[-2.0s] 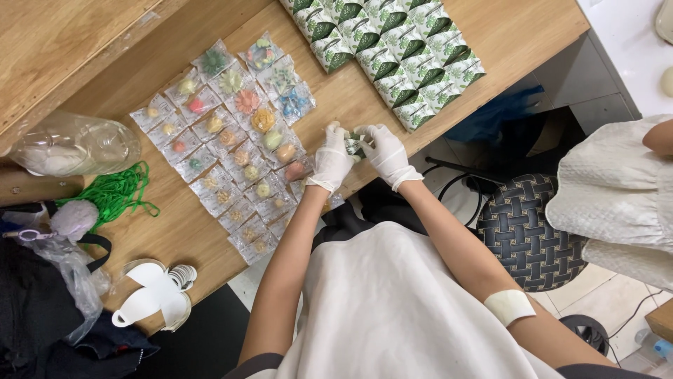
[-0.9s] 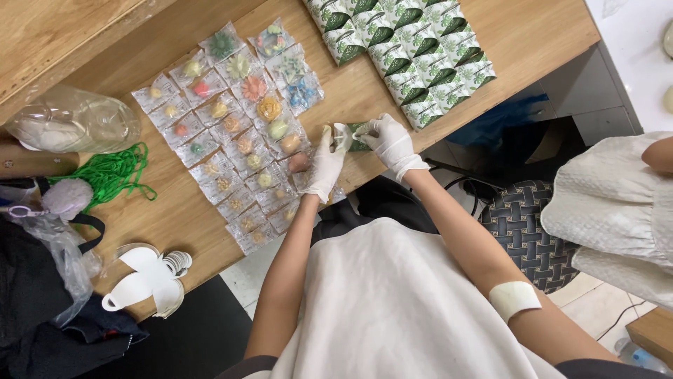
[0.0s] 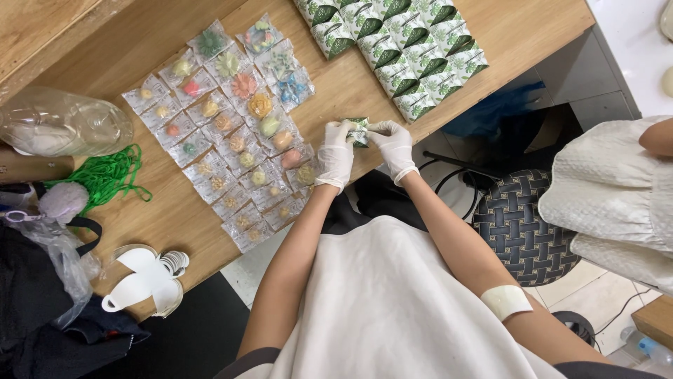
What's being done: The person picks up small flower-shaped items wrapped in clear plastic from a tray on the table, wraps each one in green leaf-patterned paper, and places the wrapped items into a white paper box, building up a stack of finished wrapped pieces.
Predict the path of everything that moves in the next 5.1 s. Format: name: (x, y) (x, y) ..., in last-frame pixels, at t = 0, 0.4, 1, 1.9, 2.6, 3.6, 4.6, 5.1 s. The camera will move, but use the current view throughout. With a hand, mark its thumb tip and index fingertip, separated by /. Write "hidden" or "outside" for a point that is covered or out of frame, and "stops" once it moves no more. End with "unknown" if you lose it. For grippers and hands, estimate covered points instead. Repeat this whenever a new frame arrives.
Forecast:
green leaf-patterned folding paper box: (357, 132) (360, 130) (352, 88) (349, 87) (349, 81) stops
green leaf-patterned folding paper box: (153, 280) (153, 280) (153, 280) (153, 280) (128, 302) (226, 227) (257, 231) (342, 146)
blue flower in clear plastic packet: (291, 89) (291, 89) (291, 89) (291, 89) (291, 89) (291, 89) (312, 96) (380, 112)
left hand: (353, 139)/(355, 127) (355, 142)/(353, 121) (321, 180)/(303, 161) (258, 240)/(237, 236) (130, 311)/(87, 322) (251, 275)/(254, 257) (282, 272)/(287, 264) (354, 187)/(353, 189)
right hand: (367, 134)/(370, 129) (366, 135)/(372, 125) (357, 91)/(354, 83) (355, 84)/(349, 66) (344, 143)/(341, 125) (314, 100)/(320, 107) (308, 95)/(312, 90) (381, 118)/(387, 110)

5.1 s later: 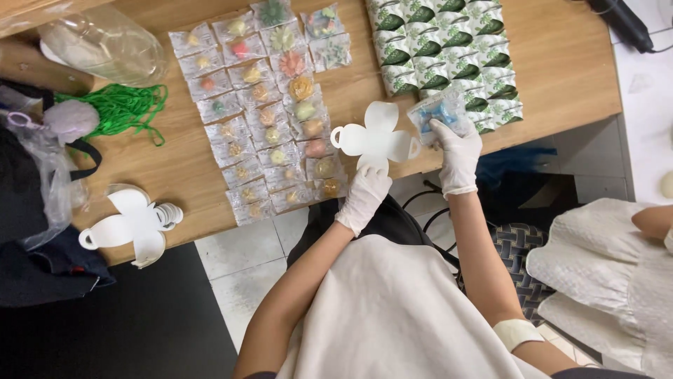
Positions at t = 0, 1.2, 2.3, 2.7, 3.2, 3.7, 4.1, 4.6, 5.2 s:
blue flower in clear plastic packet: (439, 115) (380, 144) (388, 151) (386, 148) (379, 146) (379, 143) (381, 130) hidden hidden
left hand: (383, 183)/(381, 185) (369, 183)/(374, 163) (384, 159)/(390, 148) (380, 159)/(383, 145) (352, 154)/(340, 138) (368, 150)/(362, 144) (376, 158)/(375, 143) (378, 156)/(379, 133) (371, 160)/(366, 119)
right hand: (433, 122)/(439, 115) (375, 153)/(396, 140) (410, 158)/(414, 157) (400, 157)/(406, 149) (397, 157)/(409, 145) (387, 158)/(397, 140) (381, 156)/(386, 142) (380, 155)/(380, 148) (380, 157)/(378, 151)

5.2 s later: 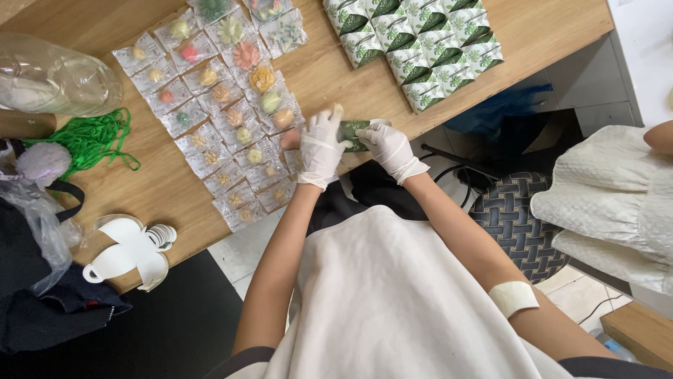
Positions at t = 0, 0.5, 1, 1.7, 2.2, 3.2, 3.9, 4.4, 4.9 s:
green leaf-patterned folding paper box: (352, 135) (355, 135) (358, 135) (362, 134) (367, 136) (363, 129) stops
left hand: (351, 146)/(339, 105) (344, 150)/(345, 119) (355, 146)/(352, 129) (356, 142)/(358, 133) (359, 146)/(355, 125) (350, 130)/(347, 122) (363, 129)/(355, 111) (367, 132)/(355, 109) (369, 135)/(347, 110)
right hand: (361, 141)/(357, 135) (362, 140)/(360, 132) (363, 139)/(360, 131) (368, 137)/(368, 124) (374, 130)/(367, 115) (374, 131)/(378, 124) (379, 129)/(378, 122) (382, 128)/(385, 122) (373, 134)/(375, 114)

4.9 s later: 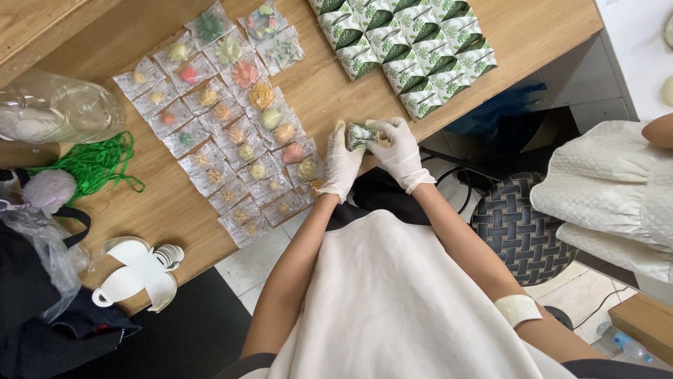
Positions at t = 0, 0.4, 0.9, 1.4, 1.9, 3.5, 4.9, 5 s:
green leaf-patterned folding paper box: (360, 136) (364, 106) (370, 93) (367, 95) (354, 121) hidden (361, 84) (361, 84)
green leaf-patterned folding paper box: (146, 273) (146, 273) (146, 273) (146, 273) (137, 272) (221, 171) (292, 136) (309, 135)
pale green-white flower in clear plastic packet: (281, 51) (281, 51) (281, 51) (281, 51) (281, 51) (286, 53) (387, 128) (391, 133)
left hand: (364, 145)/(342, 121) (339, 159)/(322, 141) (327, 168)/(311, 153) (297, 189)/(278, 177) (165, 285)/(141, 278) (299, 228)/(265, 243) (258, 157)/(254, 160) (276, 156)/(275, 159)
right hand: (368, 144)/(369, 124) (375, 111)/(371, 103) (379, 91)/(375, 86) (377, 90)/(373, 78) (362, 121)/(360, 102) (282, 40)/(287, 48) (393, 133)/(393, 124) (398, 135)/(399, 124)

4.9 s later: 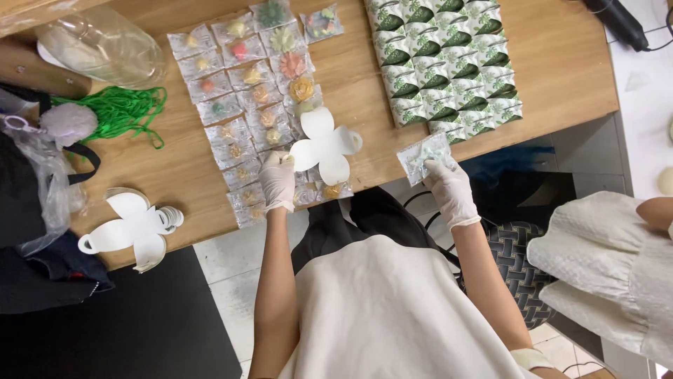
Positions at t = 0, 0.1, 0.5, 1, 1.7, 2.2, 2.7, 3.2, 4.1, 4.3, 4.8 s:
green leaf-patterned folding paper box: (325, 145) (341, 147) (367, 157) (372, 160) (373, 161) (371, 156) (372, 154) (374, 164) stops
pale green-white flower in clear plastic packet: (425, 158) (428, 164) (393, 161) (375, 157) (375, 159) (378, 152) hidden hidden hidden hidden hidden
left hand: (292, 158)/(287, 160) (310, 161)/(308, 163) (352, 177)/(350, 182) (355, 181)/(352, 185) (359, 178)/(355, 183) (375, 159)/(370, 165) (373, 157)/(375, 161) (374, 161)/(373, 158) (372, 168)/(380, 149) (374, 166)/(380, 147) (379, 165)/(376, 152)
right hand: (429, 164)/(429, 155) (433, 166)/(435, 156) (396, 164)/(399, 148) (375, 163)/(383, 149) (390, 158)/(410, 139) (387, 161)/(389, 150) (381, 168)/(381, 150) (381, 167)/(380, 153) (386, 168)/(382, 157) stops

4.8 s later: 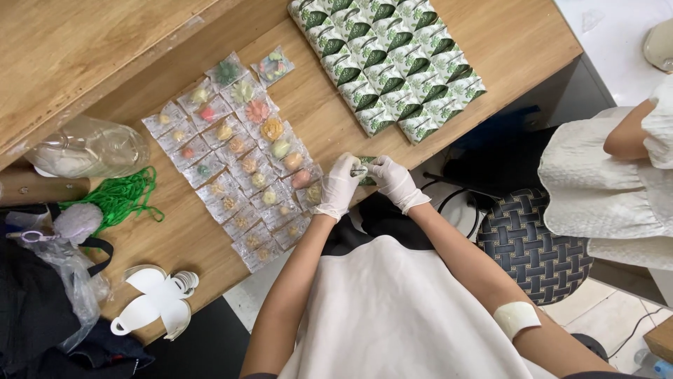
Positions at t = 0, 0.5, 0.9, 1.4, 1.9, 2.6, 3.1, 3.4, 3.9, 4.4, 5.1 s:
left hand: (363, 175)/(357, 164) (364, 176)/(361, 161) (363, 172)/(361, 165) (358, 171)/(361, 165) (363, 175)/(360, 161) (322, 184)/(313, 177) (344, 170)/(336, 154) (352, 172)/(342, 151) (348, 164)/(342, 147) (351, 163)/(341, 151) (364, 178)/(357, 143)
right hand: (371, 177)/(363, 167) (368, 175)/(369, 166) (371, 170)/(370, 161) (371, 170)/(372, 162) (372, 172)/(372, 158) (373, 172)/(372, 167) (369, 171)/(369, 161) (375, 167)/(375, 163) stops

